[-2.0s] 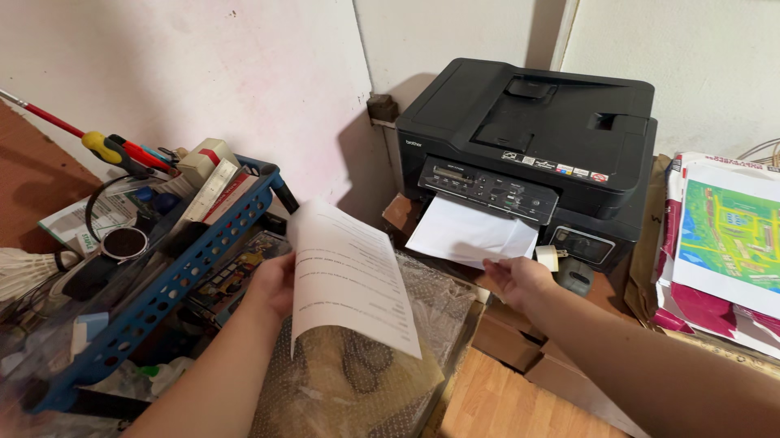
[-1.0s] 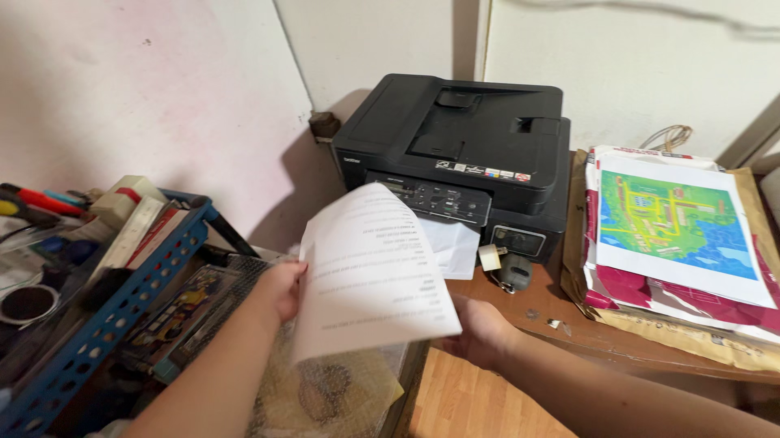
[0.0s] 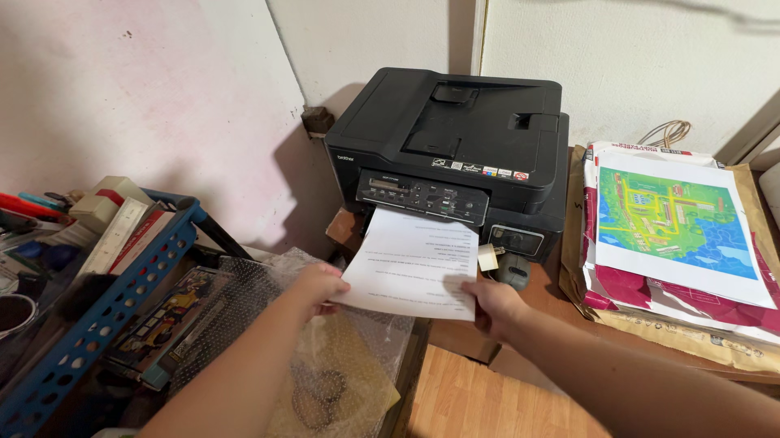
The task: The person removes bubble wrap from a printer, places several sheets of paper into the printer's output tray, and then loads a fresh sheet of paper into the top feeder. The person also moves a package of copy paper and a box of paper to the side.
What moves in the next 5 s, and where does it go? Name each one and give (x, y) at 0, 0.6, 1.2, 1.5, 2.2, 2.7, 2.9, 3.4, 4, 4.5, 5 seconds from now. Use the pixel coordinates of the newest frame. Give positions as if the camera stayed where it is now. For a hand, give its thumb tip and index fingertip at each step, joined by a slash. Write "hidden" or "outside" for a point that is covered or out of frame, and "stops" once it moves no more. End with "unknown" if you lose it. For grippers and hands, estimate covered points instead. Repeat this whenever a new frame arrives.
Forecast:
printed text sheet: (412, 265) (417, 260) (408, 251) (410, 253) (414, 253) (429, 250) (429, 250) (429, 250) hidden hidden hidden
colorful map printout: (676, 224) (676, 224) (676, 224) (676, 224) (670, 229) (595, 322) (544, 354) (415, 339) (411, 261) (417, 239) (431, 245)
left hand: (349, 285)/(343, 276) (370, 261)/(364, 259) (363, 242)/(353, 235) (360, 253)/(329, 239) (369, 252)/(353, 244) (489, 276)/(479, 286) (477, 292)/(470, 305) (373, 285)/(376, 288) (346, 282)/(344, 274) (361, 248)/(357, 246) (371, 244)/(349, 235)
right hand: (464, 283)/(458, 294) (590, 273)/(584, 279) (638, 269)/(639, 271) (686, 286)/(758, 279) (714, 300)/(710, 300) (633, 425)/(610, 395) outside/(571, 430) (481, 401)/(467, 384) (449, 310)/(444, 302) (516, 317)/(507, 320) (669, 286)/(712, 283)

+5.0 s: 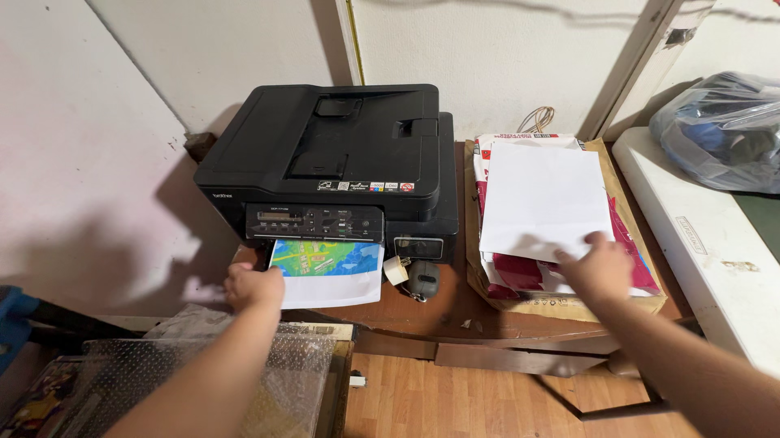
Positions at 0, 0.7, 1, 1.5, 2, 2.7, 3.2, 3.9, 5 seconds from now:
few blank white sheets: (546, 201) (561, 210) (525, 239) (468, 326) (366, 362) (325, 320) (325, 288) (321, 269) (322, 269)
left hand: (275, 272)/(248, 267) (406, 278)/(403, 277) (439, 264)/(433, 271) (402, 327)/(406, 309) (304, 370)/(310, 362) (268, 305)/(265, 301) (271, 309)/(265, 289) (261, 312)/(261, 311) (305, 281)/(297, 295)
right hand: (556, 253)/(588, 243) (615, 256)/(612, 255) (609, 296)/(602, 287) (555, 377)/(549, 379) (438, 366)/(427, 357) (384, 327)/(386, 320) (379, 292)/(382, 293) (373, 287)/(374, 290) (404, 212)/(406, 174)

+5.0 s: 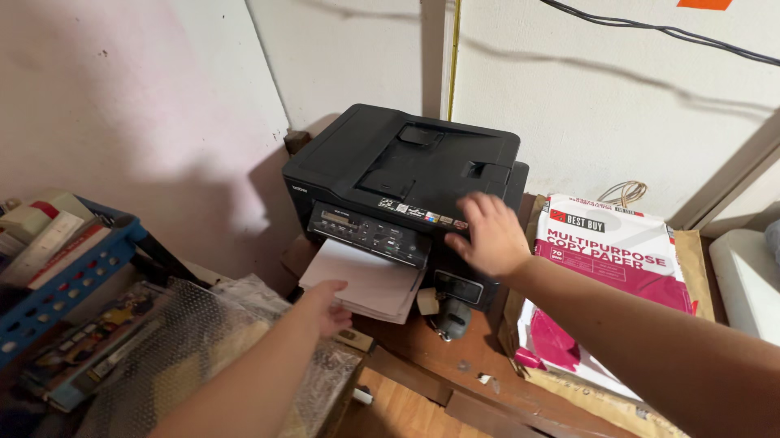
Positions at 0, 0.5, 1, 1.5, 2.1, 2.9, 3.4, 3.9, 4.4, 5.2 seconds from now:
magenta copy paper package: (606, 268) (606, 268) (606, 268) (606, 268) (606, 268) (606, 268) (606, 268) (588, 300) (594, 282) (598, 280)
left hand: (344, 282)/(333, 293) (343, 277)/(333, 288) (385, 249)/(384, 226) (380, 236)/(389, 210) (376, 249)/(387, 211) (383, 250)/(385, 205) (452, 282)/(462, 274) (531, 310)/(520, 293) (545, 289)/(550, 287) (543, 264)/(551, 286)
right hand: (448, 245)/(460, 211) (458, 266)/(453, 218) (435, 294)/(415, 254) (447, 257)/(438, 225) (420, 291)/(410, 247) (427, 256)/(421, 216) (515, 243)/(531, 218) (647, 353)/(670, 363) (604, 337)/(626, 304) (627, 326)/(639, 352)

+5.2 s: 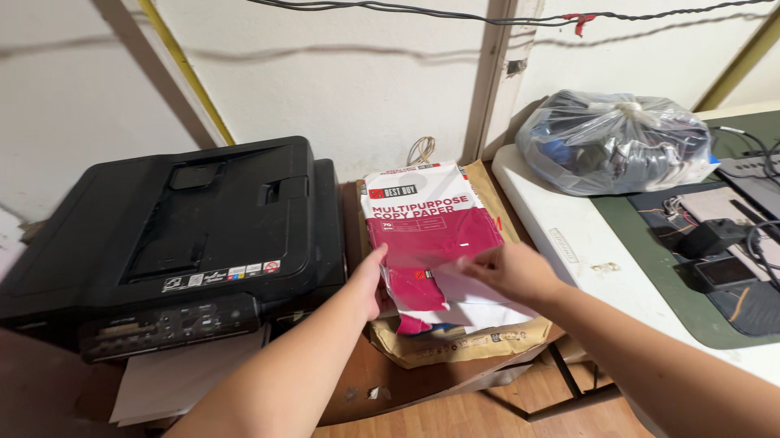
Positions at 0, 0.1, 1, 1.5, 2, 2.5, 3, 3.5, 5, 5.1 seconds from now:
magenta copy paper package: (433, 240) (431, 243) (325, 198) (250, 230) (224, 232) (224, 225) (226, 231) (221, 237) (258, 251) (258, 251)
stack of fresh white paper: hidden hidden hidden hidden hidden (248, 282) (247, 283) (235, 291) (496, 166) (486, 174)
left hand: (385, 248)/(402, 262) (397, 246)/(405, 260) (262, 186)/(272, 176) (189, 255)/(197, 251) (283, 308)/(281, 250) (233, 225)/(229, 220) (238, 230)/(228, 223) (239, 227)/(226, 220) (439, 189)/(424, 194) (439, 197)/(426, 200)
right hand: (466, 274)/(485, 286) (471, 261)/(480, 268) (403, 185)/(390, 196) (308, 186)/(313, 197) (337, 209)/(334, 223) (303, 278)/(289, 248) (304, 260)/(300, 256) (282, 251)/(265, 241) (538, 174)/(528, 170) (531, 185)/(521, 180)

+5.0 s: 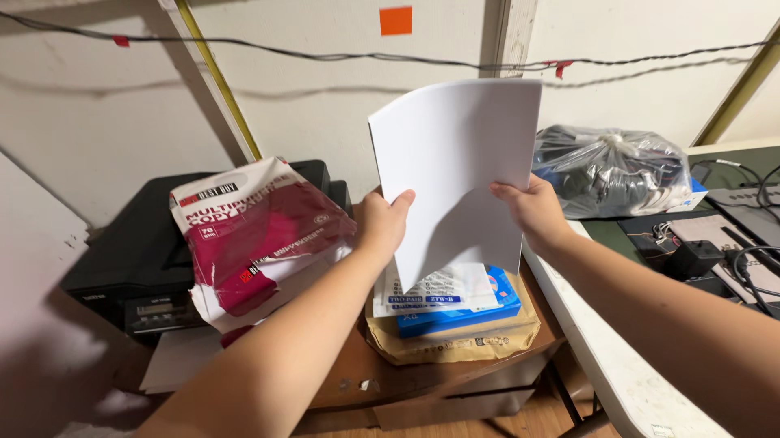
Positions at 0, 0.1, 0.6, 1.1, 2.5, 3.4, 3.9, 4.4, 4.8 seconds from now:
magenta copy paper package: (258, 240) (258, 240) (258, 240) (258, 240) (303, 246) (317, 220) (440, 228) (422, 256) (422, 256)
stack of fresh white paper: (457, 176) (453, 184) (451, 196) (465, 207) (208, 184) (177, 212) (210, 212) (255, 209) (305, 209)
left hand: (412, 195)/(402, 200) (414, 203)/(406, 206) (403, 213)/(389, 210) (434, 221)/(407, 174) (153, 219)/(180, 214) (127, 251)/(161, 244) (172, 245)/(195, 238) (222, 235)/(238, 229) (295, 219)/(306, 214)
right hand: (495, 185)/(488, 181) (492, 195)/(485, 191) (483, 211)/(478, 209) (490, 195)/(481, 194) (347, 191)/(357, 199) (370, 216)/(366, 206) (498, 238)/(494, 228) (414, 227)/(412, 232) (381, 229)/(385, 220)

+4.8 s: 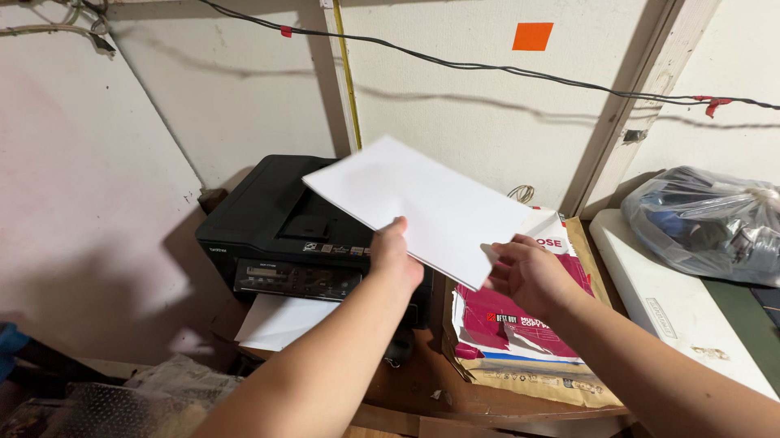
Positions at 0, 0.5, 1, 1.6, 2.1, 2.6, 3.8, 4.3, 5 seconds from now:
stack of fresh white paper: (417, 209) (448, 231) (438, 193) (422, 187) (413, 190) (391, 192) (405, 175) (376, 203) (375, 204)
left hand: (404, 216)/(412, 213) (404, 255)/(415, 257) (392, 244)/(396, 245) (358, 247)/(347, 227) (355, 245)/(350, 232) (358, 246)/(352, 233) (350, 229)/(341, 211) (327, 243)/(322, 229) (343, 248)/(340, 232)
right hand: (494, 245)/(495, 236) (517, 247)/(515, 233) (501, 209)/(498, 191) (476, 184)/(469, 173) (470, 181)/(467, 176) (446, 191)/(450, 189) (462, 162)/(460, 152) (426, 203)/(432, 204) (441, 209)/(440, 217)

